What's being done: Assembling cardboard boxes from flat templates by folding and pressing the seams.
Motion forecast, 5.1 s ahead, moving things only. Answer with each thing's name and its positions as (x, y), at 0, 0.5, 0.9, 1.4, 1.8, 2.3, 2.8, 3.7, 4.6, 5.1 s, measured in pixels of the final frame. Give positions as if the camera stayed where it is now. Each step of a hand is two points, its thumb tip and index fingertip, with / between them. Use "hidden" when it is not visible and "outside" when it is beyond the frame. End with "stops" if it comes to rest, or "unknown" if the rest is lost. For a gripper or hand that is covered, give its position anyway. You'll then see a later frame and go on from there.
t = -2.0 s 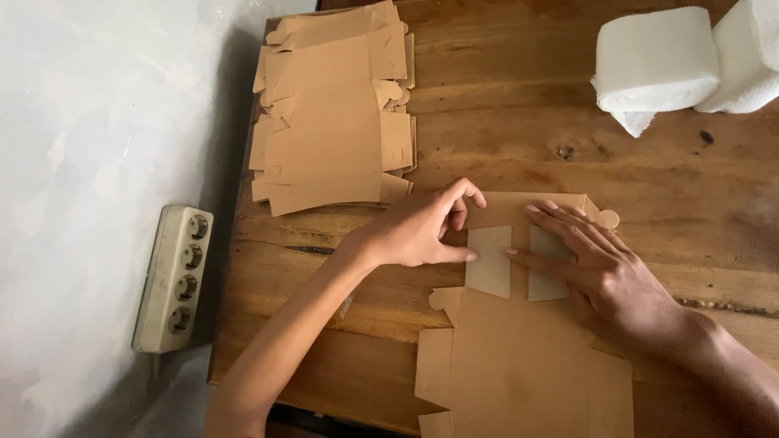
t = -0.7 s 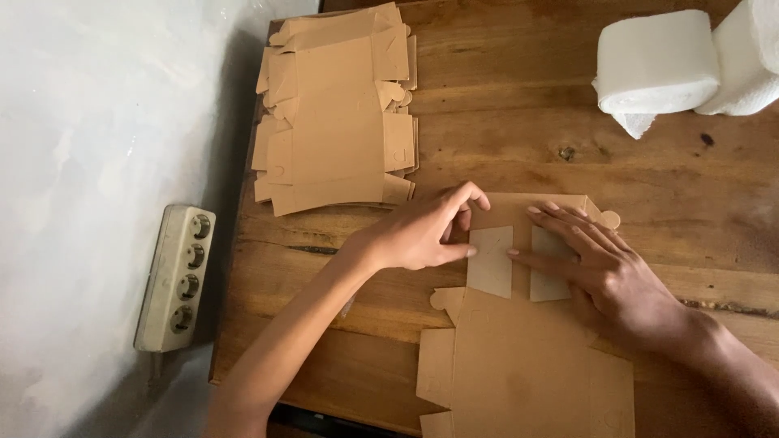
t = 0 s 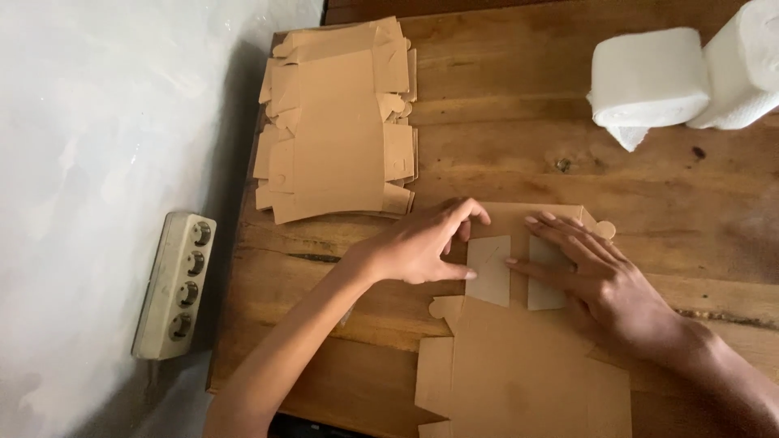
flat brown cardboard box template: (522, 337) (523, 338) (523, 338) (523, 338) (524, 339) (524, 338) (524, 339) (524, 338) (527, 338) (508, 314)
left hand: (473, 281)/(480, 228) (473, 254)/(478, 226) (470, 287)/(481, 225) (468, 264)/(479, 228) (474, 255)/(479, 223) (469, 299)/(483, 226) (471, 259)/(480, 225) (471, 293)/(484, 225) (478, 277)/(484, 228) (472, 259)/(492, 193)
right hand: (573, 283)/(512, 264) (584, 276)/(512, 264) (581, 280)/(512, 264) (576, 276)/(513, 264) (578, 279)/(513, 263) (578, 280)/(512, 265) (578, 279)/(512, 265) (578, 282)/(513, 264) (601, 265)/(597, 273) (590, 266)/(587, 262)

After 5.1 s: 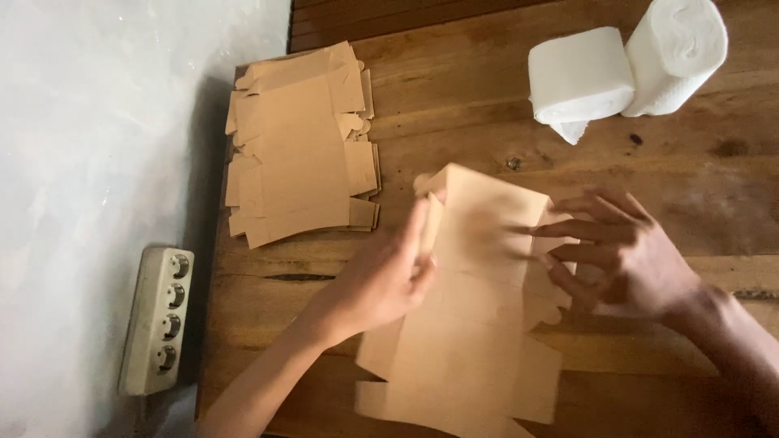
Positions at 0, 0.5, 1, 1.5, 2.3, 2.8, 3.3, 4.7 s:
flat brown cardboard box template: (469, 310) (549, 281) (530, 274) (490, 287) (469, 285) stops
left hand: (432, 262)/(441, 198) (501, 303)/(506, 307) (531, 355)/(549, 343) outside/(611, 428) (512, 347)/(515, 249) (513, 359)/(532, 255) (530, 337)/(522, 267) (524, 327)/(522, 261)
right hand: (541, 257)/(538, 253) (561, 290)/(527, 273) (657, 165)/(594, 189) (560, 235)/(553, 204) (591, 256)/(560, 230) (547, 309)/(544, 185) stops

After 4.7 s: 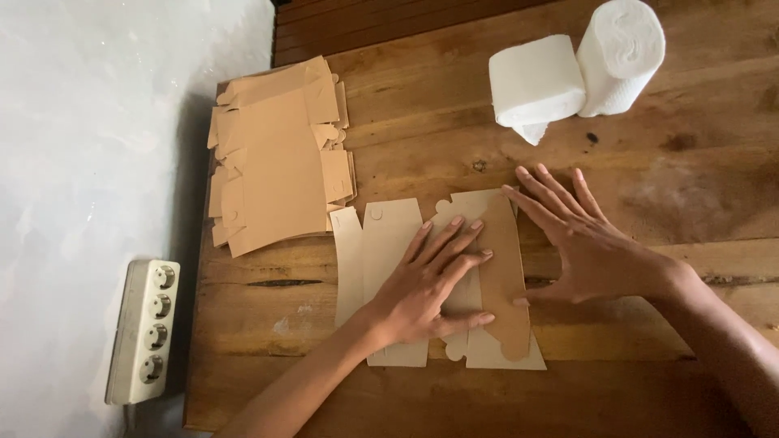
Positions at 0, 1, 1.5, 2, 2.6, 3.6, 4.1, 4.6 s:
right hand: (513, 306)/(503, 186) (510, 238)/(504, 189) (513, 316)/(502, 186) (508, 290)/(499, 189) (509, 237)/(511, 180) (510, 298)/(503, 183) (507, 246)/(512, 178) (509, 273)/(507, 178)

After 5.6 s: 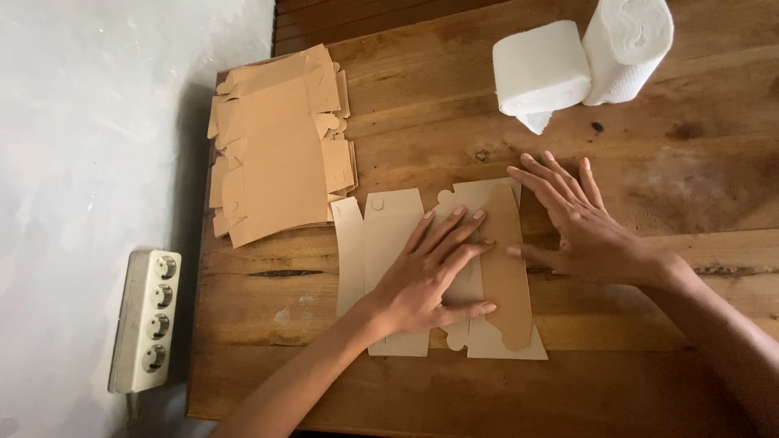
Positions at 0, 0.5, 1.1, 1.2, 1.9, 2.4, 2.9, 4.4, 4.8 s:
flat brown cardboard box template: (441, 270) (441, 269) (440, 269) (440, 269) (441, 269) (434, 271) (422, 258) (445, 261) (426, 265)
left hand: (492, 309)/(491, 246) (492, 309)/(491, 246) (491, 310)/(490, 247) (492, 311)/(491, 246) (492, 311)/(481, 238) (478, 309)/(466, 218) (342, 238)/(426, 244) (459, 327)/(465, 231) (463, 327)/(471, 242)
right hand: (509, 251)/(508, 170) (512, 237)/(511, 171) (514, 309)/(502, 174) (514, 313)/(503, 175) (513, 227)/(504, 181) (544, 259)/(519, 240) (536, 237)/(540, 222) (549, 243)/(536, 216) (534, 249)/(521, 238)

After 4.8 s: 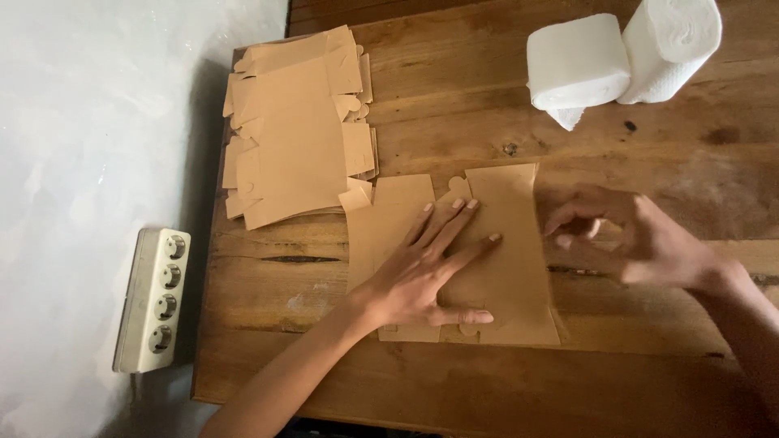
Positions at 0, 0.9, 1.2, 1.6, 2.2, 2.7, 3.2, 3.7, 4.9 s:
left hand: (487, 323)/(499, 236) (485, 340)/(513, 258) (490, 338)/(513, 257) stops
right hand: (563, 247)/(550, 235) (534, 277)/(532, 173) (533, 228)/(542, 170) (530, 278)/(532, 169) (533, 264)/(535, 164) (538, 220)/(541, 166) (531, 320)/(534, 174) (528, 244)/(539, 166) (528, 287)/(535, 169)

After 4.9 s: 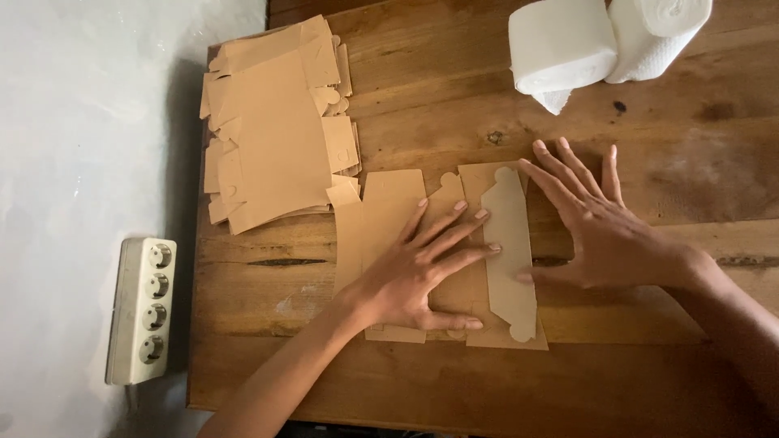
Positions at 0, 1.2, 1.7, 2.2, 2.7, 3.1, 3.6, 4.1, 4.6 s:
left hand: (479, 330)/(498, 248) (479, 330)/(499, 249) (479, 331)/(499, 248) (479, 332)/(499, 249) (479, 332)/(499, 249) (479, 331)/(499, 249) (478, 332)/(500, 249) (479, 331)/(499, 245) (478, 325)/(470, 230)
right hand: (516, 280)/(519, 158) (520, 299)/(519, 159) (517, 265)/(518, 161) (523, 210)/(530, 158) (520, 265)/(527, 154) (518, 291)/(527, 155) (518, 228)/(530, 156) (522, 244)/(512, 165) (529, 291)/(474, 229)

